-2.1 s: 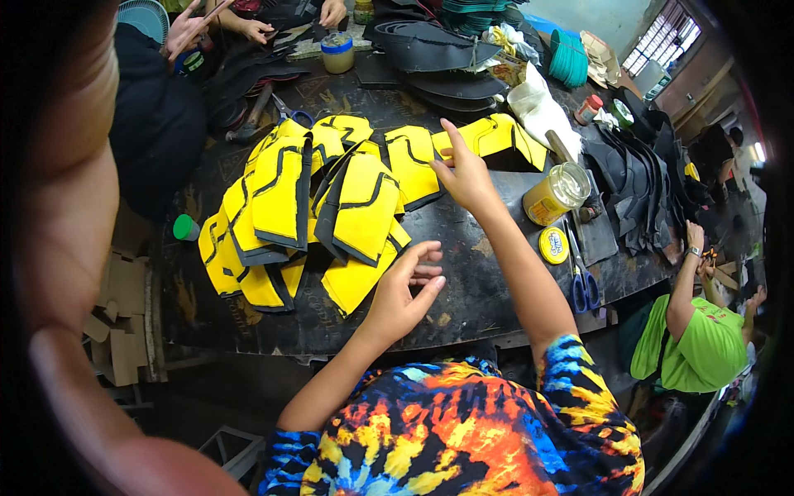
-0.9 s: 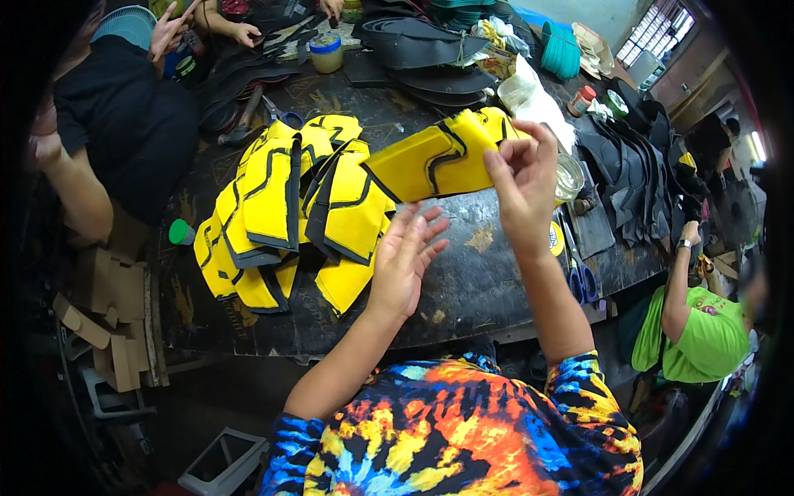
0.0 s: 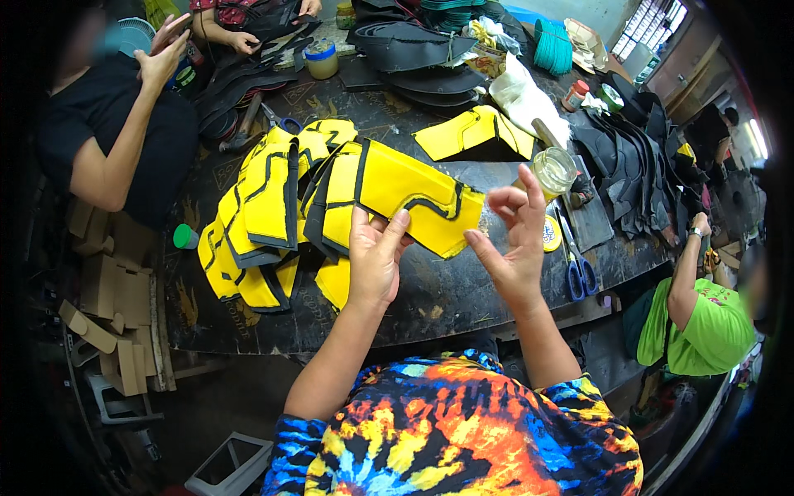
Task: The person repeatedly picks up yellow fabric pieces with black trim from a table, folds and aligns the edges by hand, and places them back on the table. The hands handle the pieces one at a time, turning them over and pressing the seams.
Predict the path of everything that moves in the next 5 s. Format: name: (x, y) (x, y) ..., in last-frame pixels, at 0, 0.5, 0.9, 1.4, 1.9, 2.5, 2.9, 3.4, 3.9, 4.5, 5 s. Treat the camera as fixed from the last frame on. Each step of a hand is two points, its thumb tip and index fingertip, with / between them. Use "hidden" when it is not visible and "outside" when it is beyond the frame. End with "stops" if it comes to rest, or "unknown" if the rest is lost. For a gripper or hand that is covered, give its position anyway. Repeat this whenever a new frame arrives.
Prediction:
yellow fabric piece with black trim: (419, 198) (456, 208) (420, 226) (406, 218) (417, 240) (408, 253) (421, 246) (400, 220) (408, 257) (383, 248) (388, 232)
left hand: (405, 211)/(386, 184) (419, 234)/(398, 196) (428, 248)/(429, 218) (412, 244)/(404, 203) (421, 257)/(405, 240) (415, 273)/(414, 262) (429, 264)/(413, 245) (403, 239)/(410, 207) (356, 253)/(392, 221) (351, 249)/(380, 222) (347, 234)/(382, 210)
right hand: (467, 230)/(513, 168) (481, 249)/(505, 187) (479, 249)/(500, 183) (550, 188)/(561, 167) (464, 275)/(460, 214) (447, 274)/(443, 245) (450, 261)/(453, 243) (444, 257)/(449, 230) (426, 271)/(431, 184) (439, 258)/(438, 232) (443, 271)/(443, 223)

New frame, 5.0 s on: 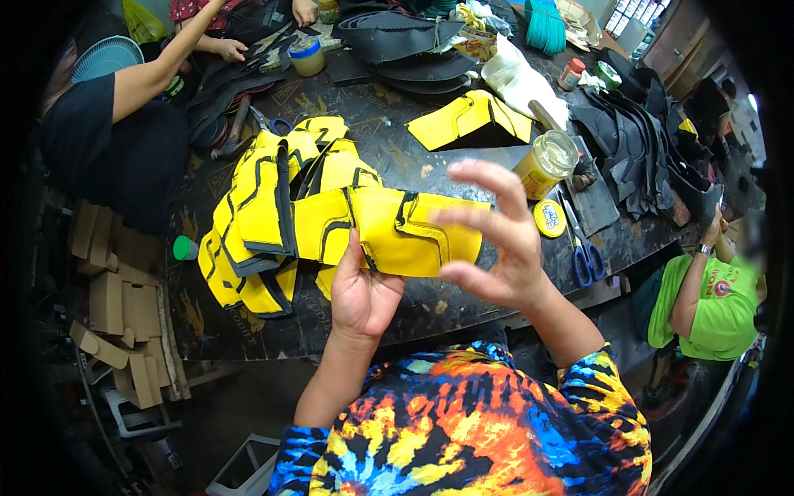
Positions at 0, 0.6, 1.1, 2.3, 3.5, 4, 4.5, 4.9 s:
yellow fabric piece with black trim: (385, 229) (347, 193) (358, 203) (391, 201) (424, 131) (409, 118) stops
yellow fabric piece with black trim: (341, 174) (341, 174) (341, 174) (341, 174) (341, 174) (341, 174) (458, 193) (416, 213)
left hand: (342, 236)/(376, 208) (331, 212)/(343, 177) (376, 216)/(376, 184) (382, 213)/(400, 182) (379, 135)/(340, 111) (289, 199)/(230, 166) (419, 278)/(386, 208) (385, 228)/(406, 203)
right hand: (441, 269)/(437, 220) (541, 170)/(557, 141) (533, 218)/(543, 177) (430, 237)/(416, 187) (485, 158)/(504, 101) (468, 149)/(491, 103) (465, 185)/(500, 84) (543, 174)/(559, 144)

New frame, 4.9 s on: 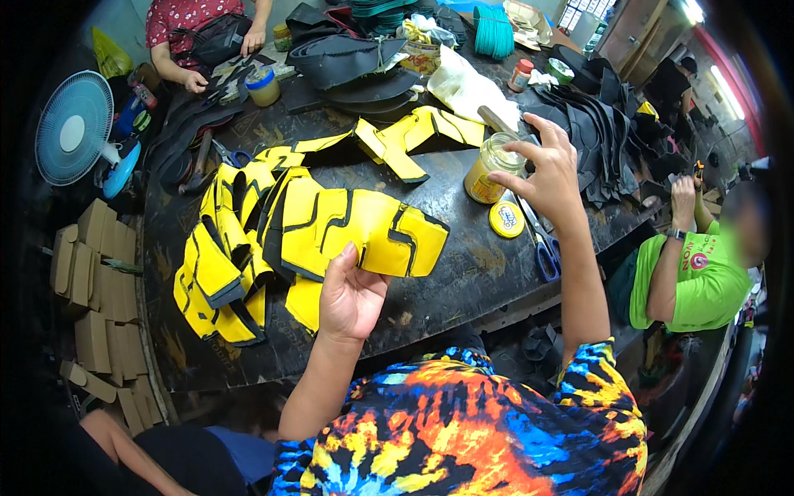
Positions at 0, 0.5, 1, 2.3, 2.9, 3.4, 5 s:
yellow fabric piece with black trim: (366, 229) (341, 225) (337, 243) (323, 238) (344, 231) (273, 230) (342, 225)
left hand: (340, 247)/(358, 222) (354, 256)/(347, 217) (367, 269)/(356, 233) (286, 237)/(315, 209) (294, 236)/(319, 208) (253, 242)/(254, 208) (315, 232)/(342, 202)
right hand: (492, 177)/(506, 146) (514, 186)/(527, 159) (389, 258)/(372, 227) (393, 255)/(376, 233) (381, 262)/(379, 209) (497, 180)/(513, 149) (373, 265)/(361, 212)

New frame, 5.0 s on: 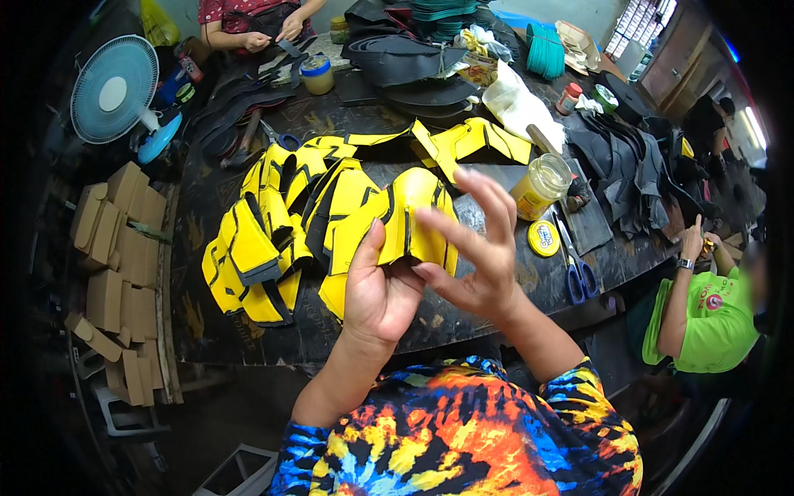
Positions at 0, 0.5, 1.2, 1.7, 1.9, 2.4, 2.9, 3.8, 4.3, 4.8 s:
yellow fabric piece with black trim: (397, 221) (386, 223) (404, 232) (400, 246) (390, 253) (365, 187) (400, 89) (395, 107) stops
pile of yellow fabric pieces: (277, 229) (277, 229) (277, 229) (277, 229) (277, 229) (277, 229) (277, 229) (276, 228) (255, 247) (256, 249)
left hand: (366, 224)/(396, 199) (350, 219)/(382, 195) (388, 221)/(413, 200) (401, 247)/(408, 216) (385, 256)/(391, 221) (353, 179)/(373, 149) (333, 92)/(340, 91) (224, 266)/(189, 255) (210, 287)/(194, 276) (278, 316)/(265, 302)
right hand: (421, 263)/(420, 211) (419, 298)/(411, 246) (483, 251)/(487, 164) (453, 131)/(441, 99) (446, 118)/(436, 105) (447, 113)/(450, 99) (458, 114)/(478, 88) (344, 172)/(351, 130) (288, 218)/(302, 155) (372, 253)/(372, 199)

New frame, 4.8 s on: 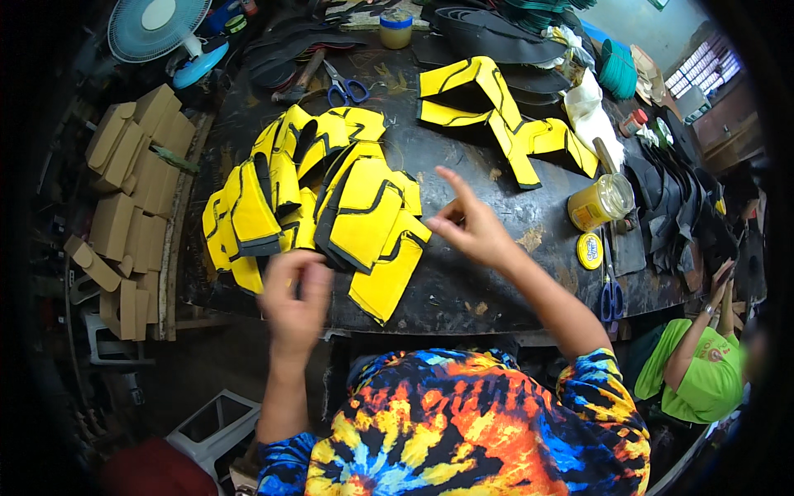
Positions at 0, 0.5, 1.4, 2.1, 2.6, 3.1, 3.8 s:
yellow fabric piece with black trim: (388, 273) (450, 271) (443, 221) (431, 231) (435, 243) (444, 248) (440, 250)
left hand: (317, 273)/(304, 254) (437, 291)/(419, 250) (430, 229)/(458, 213) (451, 258)/(453, 233) (465, 258)/(464, 243) (467, 274)/(460, 263) (476, 276)/(474, 256)
right hand: (429, 223)/(440, 168) (473, 246)/(495, 185) (557, 235)/(587, 183) (598, 240)/(611, 223) (490, 267)/(488, 239) (574, 310)/(595, 249) (514, 261)/(532, 206)

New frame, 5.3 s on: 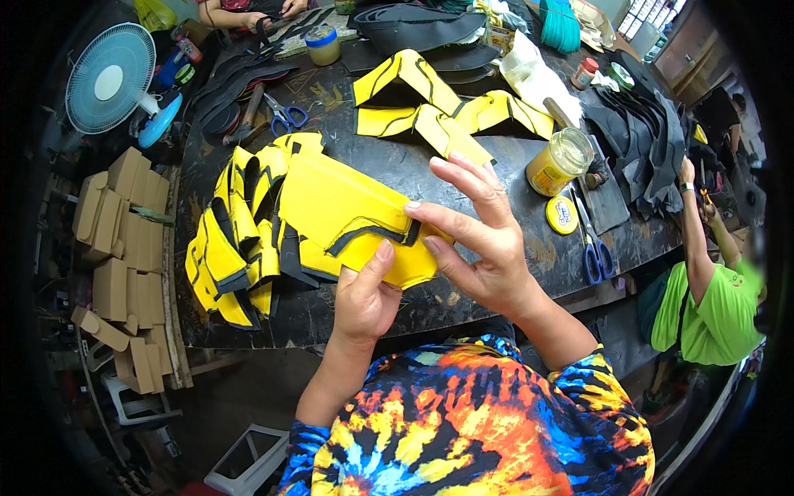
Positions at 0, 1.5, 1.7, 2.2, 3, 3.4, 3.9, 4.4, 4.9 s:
yellow fabric piece with black trim: (370, 223) (358, 229) (364, 227) (380, 225) (391, 215) (381, 204) (393, 229) (368, 249) (388, 233)
left hand: (376, 248)/(383, 208) (344, 227)/(367, 223) (336, 223)/(365, 206) (344, 224)/(377, 199) (342, 217)/(372, 187) (395, 213)/(404, 186) (406, 238)/(421, 204) (355, 260)/(386, 229) (374, 246)/(403, 216)
right hand: (429, 247)/(415, 222) (436, 278)/(417, 246) (438, 260)/(427, 234) (432, 256)/(420, 225) (556, 179)/(571, 152) (575, 190)/(588, 170) (461, 260)/(456, 220) (411, 289)/(405, 234) (422, 287)/(415, 238)

